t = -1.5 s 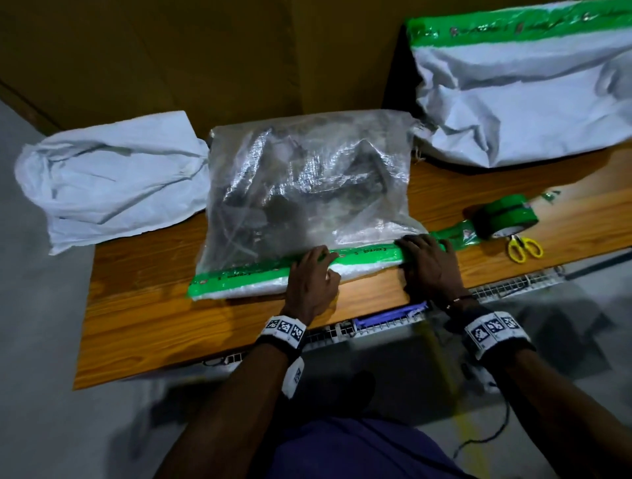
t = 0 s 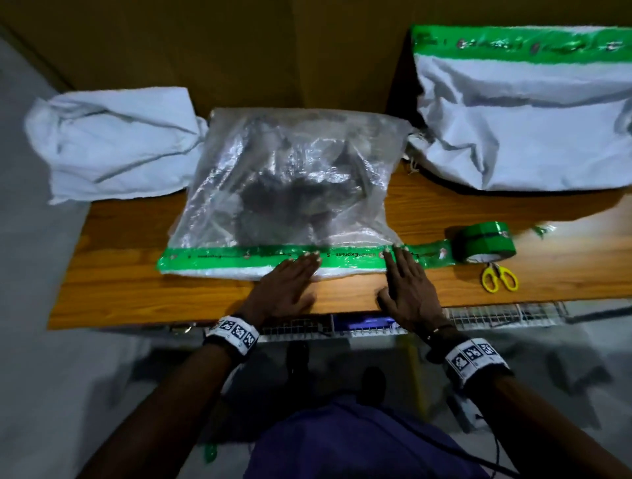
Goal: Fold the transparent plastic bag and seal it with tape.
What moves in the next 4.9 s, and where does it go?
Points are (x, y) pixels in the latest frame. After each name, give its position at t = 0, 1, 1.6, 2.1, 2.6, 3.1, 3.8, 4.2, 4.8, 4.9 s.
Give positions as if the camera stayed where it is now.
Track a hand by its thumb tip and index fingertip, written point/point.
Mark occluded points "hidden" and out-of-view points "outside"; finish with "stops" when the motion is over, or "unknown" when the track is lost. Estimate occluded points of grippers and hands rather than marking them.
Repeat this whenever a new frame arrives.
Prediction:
transparent plastic bag: (291, 191) (291, 191) (293, 190) (293, 191) (298, 191) (302, 193) (307, 187) (318, 177) (311, 162) (305, 160)
green tape roll: (486, 242) (486, 242) (486, 242) (486, 242) (486, 242) (479, 245) (486, 244) (536, 221) (446, 221) (432, 216)
left hand: (314, 293)/(317, 259) (256, 268)/(257, 252) (294, 272)/(311, 247) (341, 276)/(354, 252) (382, 272)/(377, 251) (400, 275)/(402, 267) (422, 233)/(416, 225) (415, 160)/(413, 159) (389, 104)/(401, 109) (383, 101)/(400, 104)
right hand: (381, 288)/(388, 251) (302, 284)/(301, 256) (350, 279)/(348, 251) (394, 281)/(398, 252) (431, 273)/(423, 235) (476, 252)/(460, 233) (481, 254)/(469, 231) (544, 208)/(523, 184) (454, 207)/(465, 187) (437, 203)/(466, 176)

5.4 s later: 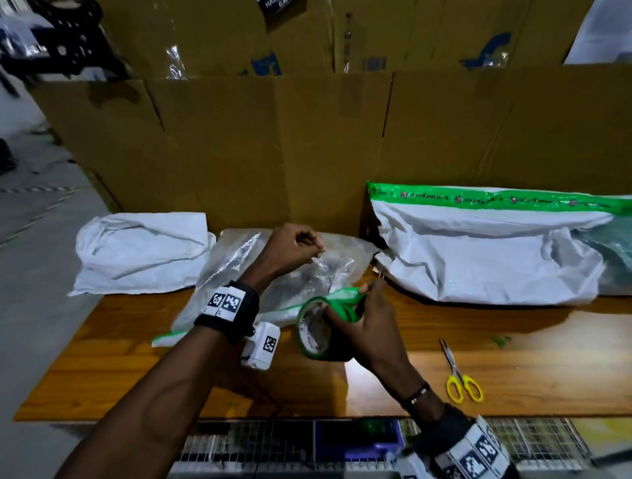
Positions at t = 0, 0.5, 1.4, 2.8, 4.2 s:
transparent plastic bag: (272, 274) (265, 284) (266, 283) (276, 220) (231, 196)
green tape roll: (325, 328) (326, 342) (314, 331) (319, 103) (224, 32)
left hand: (317, 251)/(319, 252) (346, 297)/(348, 289) (337, 270)/(342, 267) (302, 21)/(294, 25) outside
right hand: (323, 310)/(357, 296) (330, 328)/(368, 321) (310, 323)/(338, 321) (293, 127)/(361, 80) (262, 196)/(246, 179)

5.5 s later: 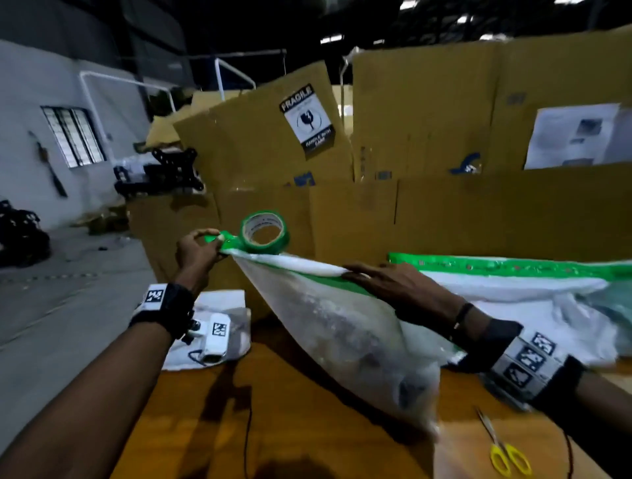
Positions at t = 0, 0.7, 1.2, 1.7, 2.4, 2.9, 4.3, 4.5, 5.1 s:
transparent plastic bag: (355, 331) (289, 431) (301, 424) (316, 378) (319, 391) (320, 393) (319, 389) stops
green tape roll: (264, 233) (193, 428) (221, 460) (254, 428) (238, 440) (242, 448) (265, 447) (277, 449) (299, 451)
left hand: (221, 242)/(217, 239) (153, 419)/(135, 423) (181, 459)/(161, 466) (219, 438)/(204, 438) (208, 459)/(200, 451) outside/(221, 446) outside/(248, 443) outside/(247, 441) outside/(261, 443)
right hand: (403, 293)/(351, 282) outside/(275, 459) outside/(303, 444) (353, 434)/(319, 397) (237, 469)/(259, 426) (248, 465)/(263, 429) (266, 475)/(282, 434) (283, 466)/(294, 421) (312, 476)/(316, 440)

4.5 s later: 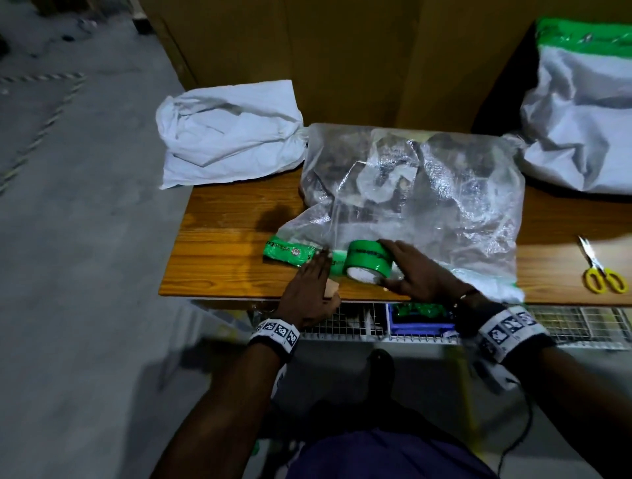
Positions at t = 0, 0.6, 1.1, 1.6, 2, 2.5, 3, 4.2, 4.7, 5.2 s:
transparent plastic bag: (410, 209) (409, 206) (410, 204) (410, 202) (411, 201) (408, 203) (413, 200) (418, 205) (413, 197) (417, 203)
green tape roll: (368, 262) (391, 265) (400, 264) (423, 268) (436, 270) (446, 272) (475, 280) (529, 281) (501, 275) (539, 279)
left hand: (339, 292)/(328, 253) (358, 296)/(342, 255) (388, 299)/(370, 258) (390, 294)/(371, 254) (403, 300)/(388, 257) (426, 306)/(409, 263) (450, 303)/(431, 259) (480, 308)/(456, 263) (472, 309)/(452, 256) (496, 300)/(464, 254)
right hand: (379, 277)/(382, 238) (407, 286)/(408, 256) (414, 286)/(419, 244) (428, 290)/(424, 245) (442, 287)/(431, 245) (455, 292)/(457, 249) (482, 296)/(482, 255) (536, 298)/(529, 256) (512, 295)/(503, 247) (543, 294)/(537, 257)

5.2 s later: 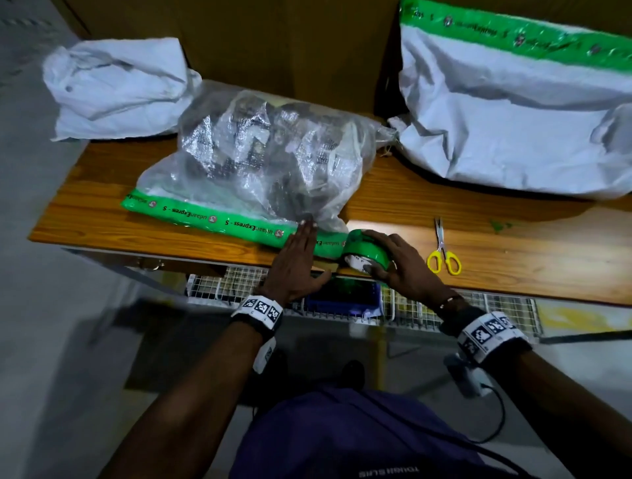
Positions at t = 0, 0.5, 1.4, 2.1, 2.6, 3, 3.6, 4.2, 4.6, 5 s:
transparent plastic bag: (265, 170) (262, 166) (253, 159) (248, 156) (245, 156) (241, 159) (244, 161) (250, 160) (256, 159) (250, 155)
green tape roll: (367, 252) (392, 253) (398, 248) (392, 252) (389, 248) (380, 245) (388, 245) stops
left hand: (333, 270)/(314, 225) (344, 275)/(320, 229) (320, 261)/(301, 218) (325, 259)/(310, 223) (318, 257)/(308, 222) (302, 258)/(302, 230) (284, 262)/(293, 233) (248, 245)/(256, 215) (237, 245)/(248, 215) (195, 234)/(207, 205)
right hand: (367, 266)/(366, 231) (391, 264)/(380, 234) (393, 269)/(384, 234) (375, 267)/(381, 251) (376, 261)/(378, 242) (359, 259)/(359, 240) (301, 258)/(309, 240) (279, 247)/(292, 233) (263, 252)/(271, 227) (252, 241)/(264, 223)

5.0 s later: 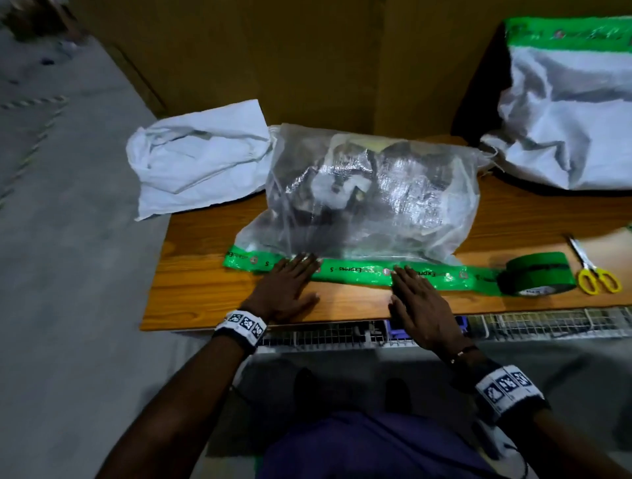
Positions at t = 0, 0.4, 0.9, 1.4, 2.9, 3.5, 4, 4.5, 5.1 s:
transparent plastic bag: (365, 203) (360, 205) (355, 202) (355, 204) (371, 204) (371, 206) (368, 206) (352, 211) (350, 211)
left hand: (318, 295)/(319, 261) (282, 286)/(289, 259) (269, 278)/(281, 255) (253, 278)/(257, 246) (383, 283)/(397, 269) (429, 279)/(438, 266) (422, 283)/(443, 262) (424, 281)/(450, 249) (430, 304)/(437, 271)
right hand: (393, 294)/(391, 271) (335, 283)/(334, 264) (290, 274)/(291, 257) (294, 277)/(295, 257) (437, 298)/(428, 274) (461, 293)/(459, 273) (463, 297)/(467, 275) (454, 294)/(469, 274) (447, 302)/(463, 276)

